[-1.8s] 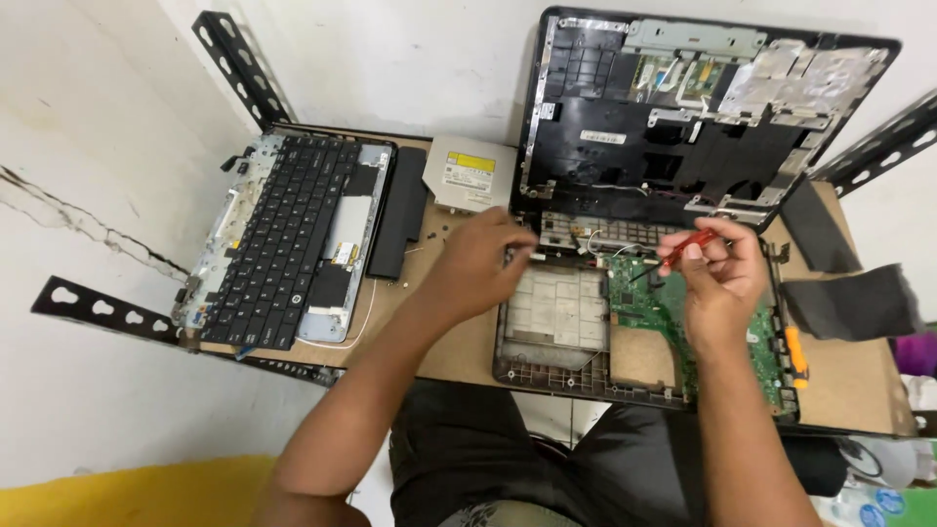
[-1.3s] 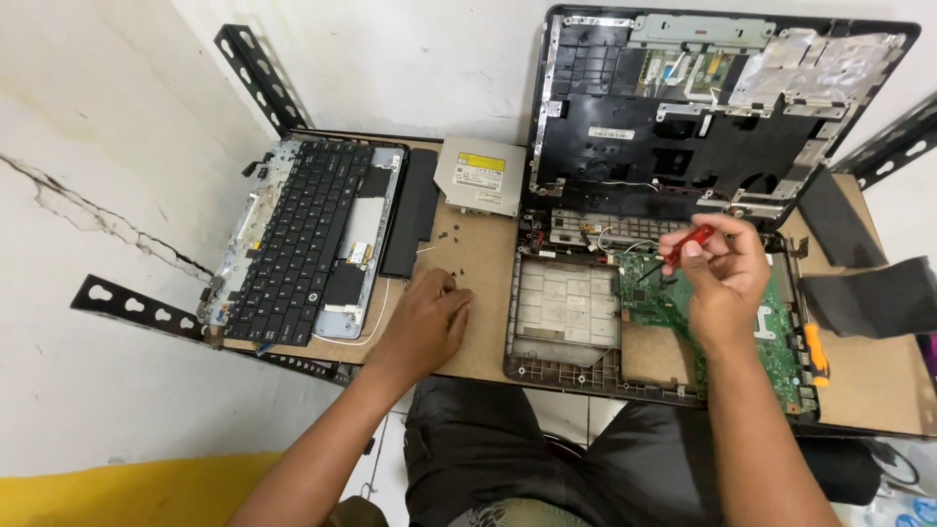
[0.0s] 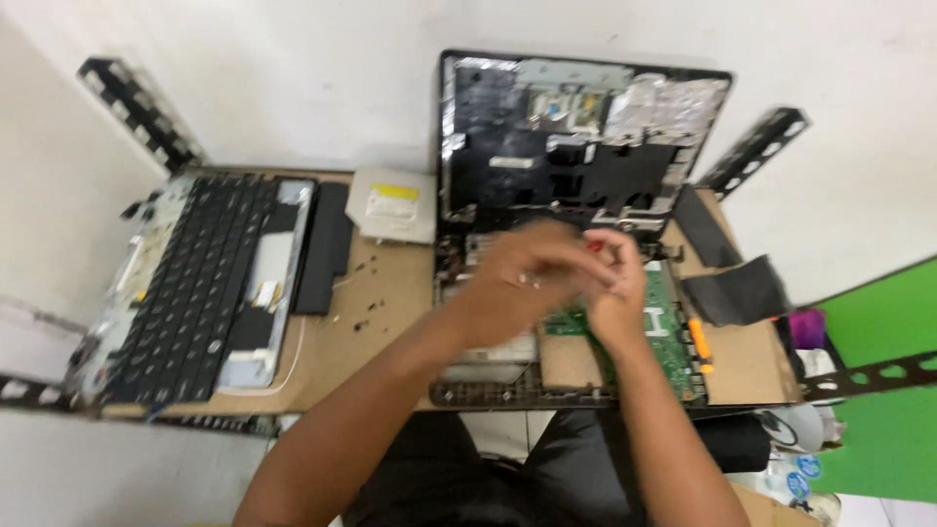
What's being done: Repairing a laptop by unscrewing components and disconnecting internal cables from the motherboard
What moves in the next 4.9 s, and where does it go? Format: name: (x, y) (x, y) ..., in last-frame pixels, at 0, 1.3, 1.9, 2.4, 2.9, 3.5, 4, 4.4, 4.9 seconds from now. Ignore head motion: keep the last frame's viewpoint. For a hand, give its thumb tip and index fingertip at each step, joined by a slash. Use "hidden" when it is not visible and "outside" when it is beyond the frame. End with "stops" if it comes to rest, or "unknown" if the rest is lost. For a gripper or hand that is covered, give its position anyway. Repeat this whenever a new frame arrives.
red-handled screwdriver: (591, 249) (569, 262) stops
left hand: (591, 281)/(609, 270) (621, 435)/(664, 417) (557, 232)/(566, 226) (542, 265)/(557, 256) (544, 277)/(554, 269) (545, 278)/(553, 273) (550, 277)/(560, 274) (548, 277)/(558, 275) (543, 277)/(548, 280)
right hand: (584, 263)/(598, 234) (579, 251)/(585, 240) (575, 259)/(575, 243) (574, 257)/(570, 241) (574, 257)/(569, 240) (575, 257)/(571, 240) (574, 256)/(568, 240) (573, 257)/(568, 239) (563, 252)/(574, 243)

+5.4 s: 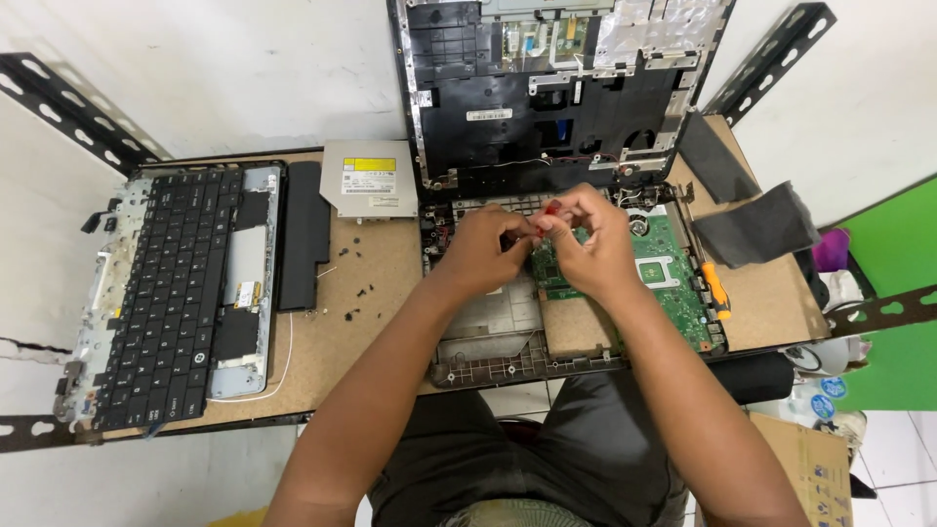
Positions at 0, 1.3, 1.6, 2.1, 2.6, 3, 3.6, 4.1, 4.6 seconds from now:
right hand: (540, 212)/(545, 209) (548, 214)/(546, 209) (546, 218)/(543, 207) (533, 223)/(547, 217) (539, 224)/(550, 198) (547, 225)/(542, 206) (547, 227)/(550, 200) (568, 220)/(566, 176) (565, 221)/(562, 184)

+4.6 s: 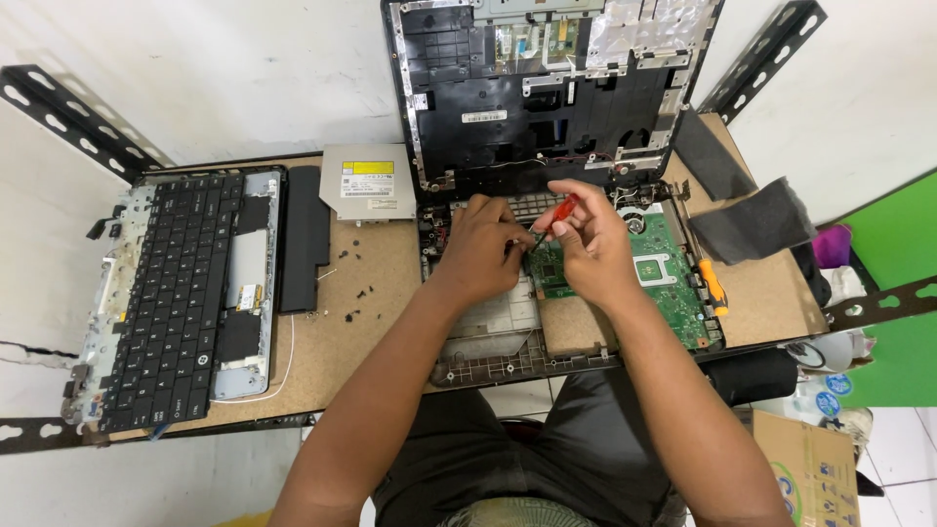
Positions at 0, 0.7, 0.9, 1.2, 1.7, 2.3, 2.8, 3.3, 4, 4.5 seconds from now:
right hand: (558, 221)/(555, 184) (555, 220)/(551, 186) (554, 221)/(549, 183) (550, 224)/(539, 181) (545, 227)/(537, 185) (541, 228)/(538, 210) (538, 227)/(534, 201) stops

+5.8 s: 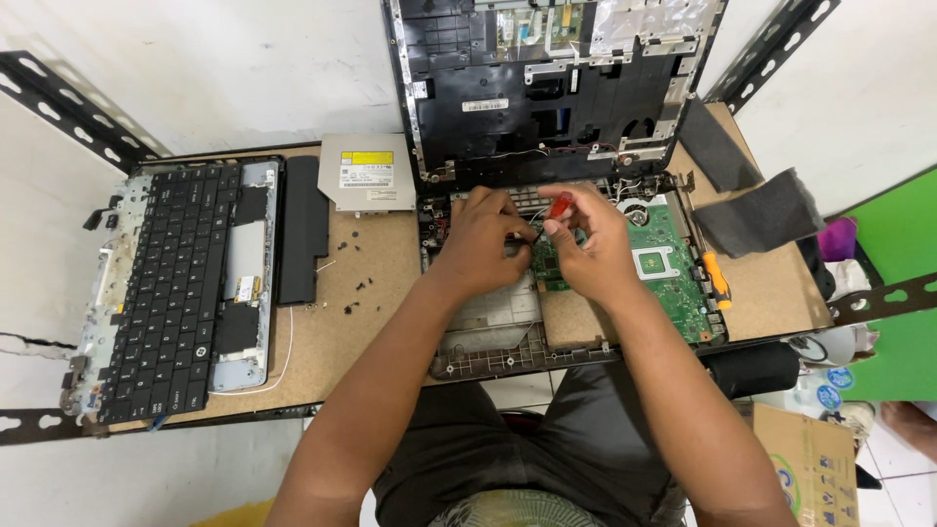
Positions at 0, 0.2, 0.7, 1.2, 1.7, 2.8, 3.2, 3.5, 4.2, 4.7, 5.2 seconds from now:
red-handled screwdriver: (553, 214) (552, 215) (550, 215) (553, 214) (562, 209) (576, 204) (572, 204) (571, 204) (569, 205) stops
left hand: (525, 253)/(528, 247) (524, 251)/(527, 247) (524, 252)/(527, 246) (526, 251)/(528, 246) (527, 239)/(529, 239) (369, 310)/(380, 303) (370, 316)/(379, 308) (373, 319)/(382, 312) (371, 315)/(374, 307) (375, 319)/(379, 317) (452, 342)/(450, 322)
right hand: (547, 216)/(541, 190) (544, 219)/(538, 195) (543, 218)/(538, 197) (544, 215)/(541, 196) (555, 211)/(555, 190) (563, 201)/(571, 186) (561, 202)/(569, 187) (560, 203)/(568, 190) (559, 203)/(566, 192) stops

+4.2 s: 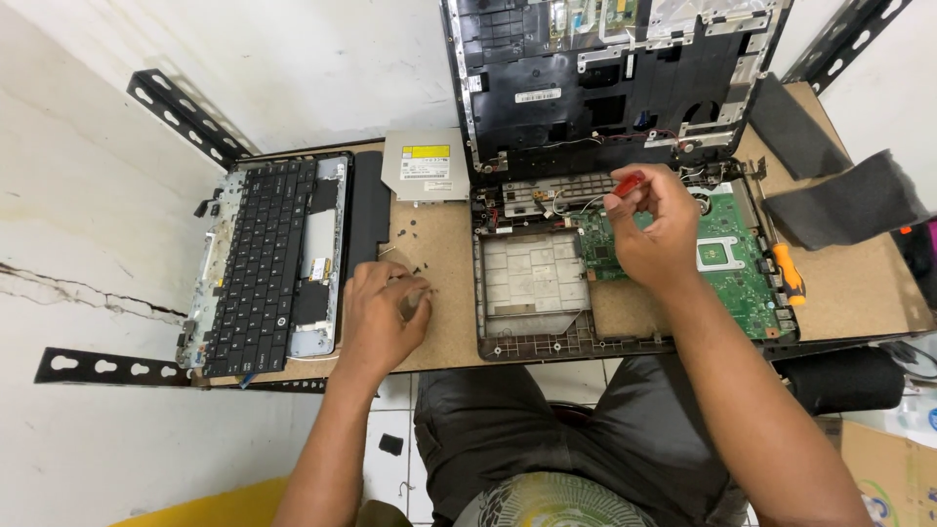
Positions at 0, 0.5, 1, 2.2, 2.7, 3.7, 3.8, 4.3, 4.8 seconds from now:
red-handled screwdriver: (619, 192) (619, 192) (613, 196) (602, 205) (637, 197) (687, 156) (682, 158) (664, 168) (643, 208)
left hand: (425, 296)/(427, 288) (428, 299)/(431, 297) (499, 323)/(497, 303) (497, 324)/(493, 313) (495, 321)/(492, 313) (493, 319)/(497, 308) (495, 319)/(499, 305) (536, 241)/(545, 239) (586, 222)/(594, 210)
right hand: (609, 190)/(616, 178) (609, 188)/(615, 177) (603, 191)/(609, 181) (597, 213)/(596, 192) (634, 205)/(625, 188) (676, 159)/(686, 159) (672, 164)/(682, 167) (661, 187)/(657, 165) (642, 225)/(631, 221)

